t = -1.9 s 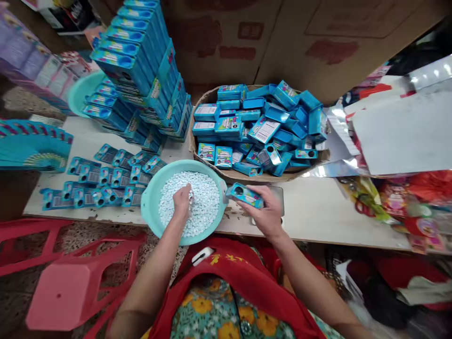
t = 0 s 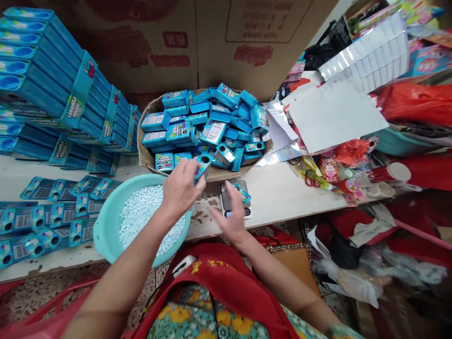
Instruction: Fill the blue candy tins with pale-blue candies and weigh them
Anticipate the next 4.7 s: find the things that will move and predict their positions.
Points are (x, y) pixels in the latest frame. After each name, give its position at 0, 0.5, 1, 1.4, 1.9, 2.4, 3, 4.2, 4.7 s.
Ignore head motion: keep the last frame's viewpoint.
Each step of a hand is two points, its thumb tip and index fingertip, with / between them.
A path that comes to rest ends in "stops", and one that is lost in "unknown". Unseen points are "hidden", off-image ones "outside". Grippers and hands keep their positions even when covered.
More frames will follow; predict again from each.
blue candy tin: (201, 167) (171, 225) (168, 215) (150, 226) (149, 222) (149, 221) (150, 215) (143, 218) (149, 220)
left hand: (204, 177)/(203, 170) (143, 212)/(132, 213) (132, 209)/(138, 214) (98, 211)/(107, 213) (97, 206)/(109, 208) (95, 203)/(118, 209) (94, 202)/(114, 202) (97, 205)/(104, 207) (108, 198)/(120, 208)
right hand: (211, 208)/(224, 186) (165, 237)/(170, 218) (165, 225)/(168, 212) (149, 233)/(147, 220) (149, 229)/(145, 217) (147, 229)/(145, 215) (150, 223)/(149, 210) (138, 228)/(141, 214) (144, 227)/(144, 215)

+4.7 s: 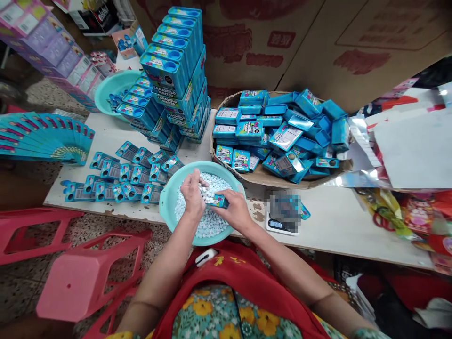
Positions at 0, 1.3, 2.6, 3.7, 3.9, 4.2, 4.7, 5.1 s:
blue candy tin: (216, 201) (269, 213) (250, 200) (298, 207) (296, 206) stops
left hand: (201, 171)/(204, 183) (216, 201)/(216, 199) (213, 180)/(225, 183) (214, 201)/(213, 195) (217, 200)/(216, 196) (213, 196)/(211, 194) (220, 199)/(217, 196) (218, 202)/(215, 199)
right hand: (212, 206)/(213, 195) (273, 218)/(279, 211) (248, 207)/(252, 194) (297, 211)/(305, 204) (299, 211)/(306, 204) (337, 226)/(329, 221) (327, 228)/(324, 225) (316, 227)/(319, 222)

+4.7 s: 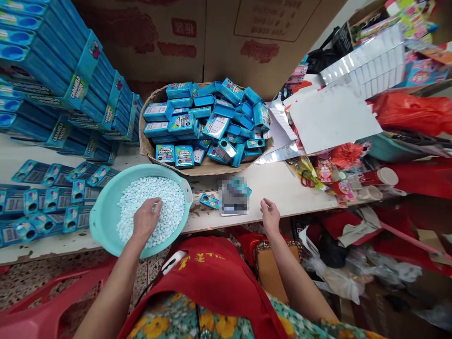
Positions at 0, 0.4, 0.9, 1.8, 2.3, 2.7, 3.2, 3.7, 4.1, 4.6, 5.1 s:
blue candy tin: (210, 201) (210, 201) (210, 201) (208, 202) (207, 204) (224, 195) (236, 188) (236, 188) (239, 187) (170, 210) (164, 206)
blue candy tin: (240, 190) (240, 190) (240, 189) (164, 204) (30, 265) (56, 241) stops
left hand: (160, 203)/(160, 200) (159, 206)/(159, 203) (162, 215)/(163, 213) (145, 215)/(145, 195) (39, 257)/(14, 265) (94, 229)/(90, 227) (173, 204)/(171, 206) (139, 198)/(139, 202) (146, 199)/(145, 205) (122, 186)/(128, 203) (117, 184)/(128, 197)
right hand: (263, 202)/(263, 200) (256, 203)/(259, 198) (238, 194)/(244, 188) (161, 214)/(160, 202) (198, 210)/(209, 191) (218, 198)/(226, 192) (250, 188)/(257, 180) (260, 189)/(256, 186) (244, 191)/(248, 184) (162, 218)/(165, 204) (153, 214)/(157, 201)

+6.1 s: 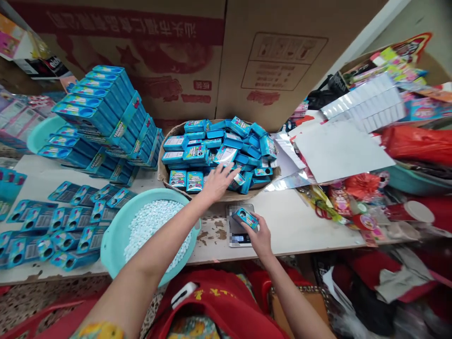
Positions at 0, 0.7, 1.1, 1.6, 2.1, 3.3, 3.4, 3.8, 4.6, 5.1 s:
blue candy tin: (236, 179) (200, 234) (189, 222) (170, 235) (167, 229) (168, 225) (174, 225) (177, 216) (166, 230) (165, 227)
left hand: (225, 180)/(237, 172) (156, 215)/(153, 211) (163, 227)/(158, 230) (125, 225)/(130, 226) (123, 214)/(130, 220) (119, 213)/(129, 215) (136, 213)/(141, 216) (171, 227)/(169, 227) (118, 210)/(127, 218) (119, 210)/(126, 218)
right hand: (244, 222)/(251, 213) (188, 236)/(194, 216) (174, 229)/(181, 215) (155, 248)/(155, 235) (152, 244)/(153, 230) (156, 235)/(158, 222) (159, 234)/(163, 220) (163, 224)/(167, 211) (151, 237)/(151, 225) (146, 240)/(149, 225)

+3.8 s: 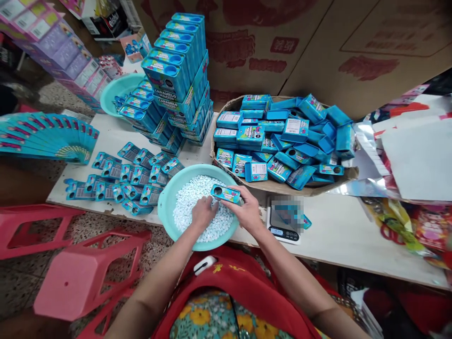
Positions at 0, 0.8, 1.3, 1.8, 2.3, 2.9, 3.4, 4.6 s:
blue candy tin: (226, 194) (214, 204) (214, 202) (215, 200) (217, 200) (223, 202) (320, 255) hidden
left hand: (217, 202)/(214, 201) (189, 177)/(192, 186) (191, 178)/(194, 186) (192, 175)/(197, 184) (199, 175)/(203, 184) (209, 177)/(207, 184) (268, 203)/(269, 198) (198, 173)/(194, 169)
right hand: (223, 200)/(227, 188) (210, 209)/(210, 198) (208, 210)/(210, 198) (208, 209)/(210, 196) (212, 208)/(215, 195) (218, 210)/(222, 197) (306, 258)/(308, 246) (246, 166)/(258, 157)

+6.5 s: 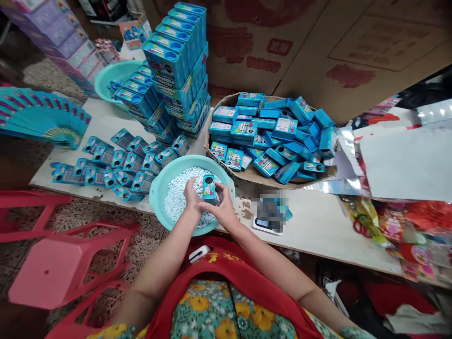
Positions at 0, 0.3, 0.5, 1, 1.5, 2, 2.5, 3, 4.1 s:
blue candy tin: (209, 187) (217, 188) (210, 194) (206, 195) (204, 191) (203, 188) (207, 186) (221, 183) (202, 191)
right hand: (203, 202)/(216, 183) (212, 195)/(214, 186) (207, 201)/(210, 189) (201, 201)/(203, 189) (201, 196)/(203, 185) (199, 193)/(201, 183) (205, 190)/(208, 180) (216, 189)/(222, 176) (199, 197)/(202, 187)

